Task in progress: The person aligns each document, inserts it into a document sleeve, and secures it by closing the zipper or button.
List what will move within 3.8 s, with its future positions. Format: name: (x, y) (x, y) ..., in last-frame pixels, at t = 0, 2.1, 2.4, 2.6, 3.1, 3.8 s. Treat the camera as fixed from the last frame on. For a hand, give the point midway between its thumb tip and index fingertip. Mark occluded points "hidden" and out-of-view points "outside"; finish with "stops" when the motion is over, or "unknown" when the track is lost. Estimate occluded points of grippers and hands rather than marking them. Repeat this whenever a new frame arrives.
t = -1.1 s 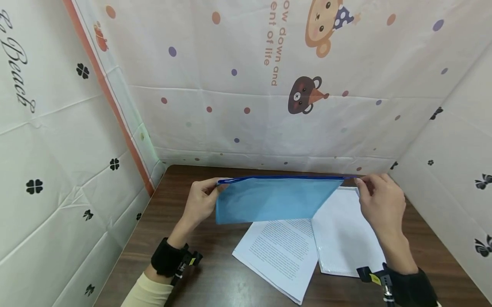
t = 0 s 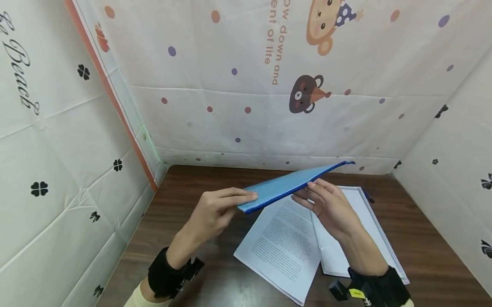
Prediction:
blue zippered document sleeve: (288, 185) (218, 226) (209, 223) (204, 222) (207, 222) (202, 222)
left hand: (249, 204) (251, 213) (241, 206) (235, 205) stops

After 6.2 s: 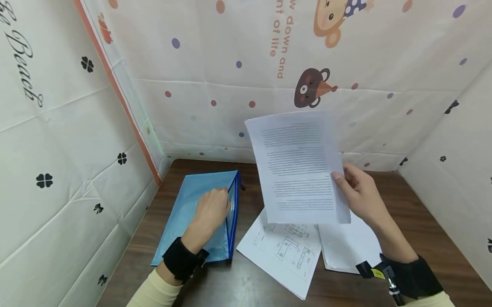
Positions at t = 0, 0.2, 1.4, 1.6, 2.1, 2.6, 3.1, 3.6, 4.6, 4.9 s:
blue zippered document sleeve: (200, 217) (200, 216) (202, 216) (202, 217) (212, 219) (215, 221) (214, 220) (214, 218) (223, 225) (225, 225)
printed text document: (298, 168) (309, 170) (308, 189) (309, 189) (304, 192) (288, 203) (282, 215) (280, 218) (275, 221) (271, 221)
left hand: (227, 202) (228, 201) (229, 204) (230, 205) (239, 197) (245, 199) (245, 196) (246, 195) (256, 202) (258, 204)
right hand: (335, 172) (342, 176) (339, 194) (340, 194) (336, 196) (318, 208) (310, 215) (307, 219) (300, 219) (296, 219)

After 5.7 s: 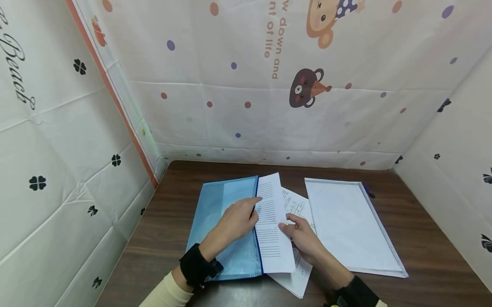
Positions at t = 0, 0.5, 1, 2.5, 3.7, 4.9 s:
blue zippered document sleeve: (224, 227) (228, 226) (228, 226) (218, 220) (214, 219) (199, 218)
left hand: (261, 207) (264, 208) (266, 209) (255, 203) (241, 198) (231, 198)
right hand: (280, 221) (272, 221) (261, 223) (243, 213) (261, 207) (270, 210)

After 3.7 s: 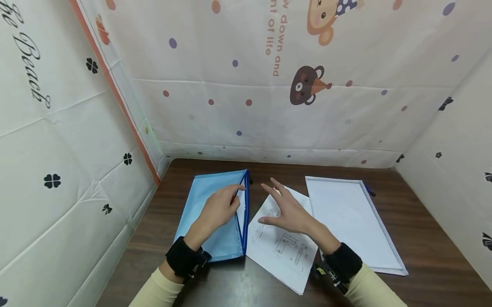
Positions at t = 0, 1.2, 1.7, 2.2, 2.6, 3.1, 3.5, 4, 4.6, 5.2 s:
blue zippered document sleeve: (215, 215) (201, 214) stops
technical drawing document: (283, 240) (283, 240) (283, 240) (283, 240) (286, 221) (287, 219) (289, 224) (294, 227) (301, 224) (303, 226)
left hand: (242, 195) (232, 195) (233, 196) (234, 197) stops
right hand: (262, 204) (271, 207) (270, 214) (268, 215) (271, 215) (272, 214) (275, 215) (279, 213) stops

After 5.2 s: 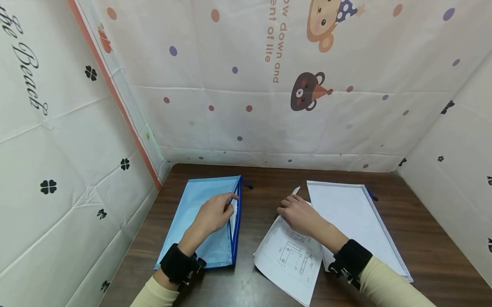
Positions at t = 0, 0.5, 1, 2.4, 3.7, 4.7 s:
technical drawing document: (291, 247) (283, 244) (285, 239) (291, 170) (294, 177) (294, 181)
right hand: (282, 217) (280, 209) (282, 202) (309, 186) (316, 186) (319, 188)

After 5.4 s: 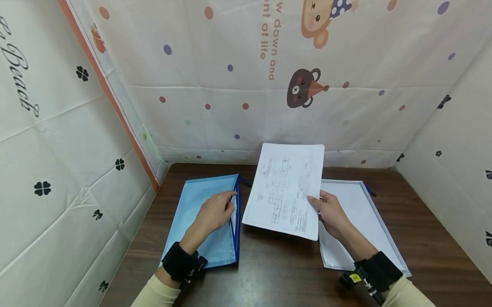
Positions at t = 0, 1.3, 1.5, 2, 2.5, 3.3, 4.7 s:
blue zippered document sleeve: (204, 220) (208, 220) (207, 220) (208, 221) (213, 224) (223, 229) (238, 237)
technical drawing document: (285, 189) (270, 214) (270, 214) (267, 216) (258, 219) (256, 226) hidden
left hand: (235, 200) (236, 198) (237, 198) (241, 201) (247, 204) (257, 207) (246, 189)
right hand: (311, 193) (292, 214) (291, 214) (286, 217) (271, 221) (251, 225) (260, 230)

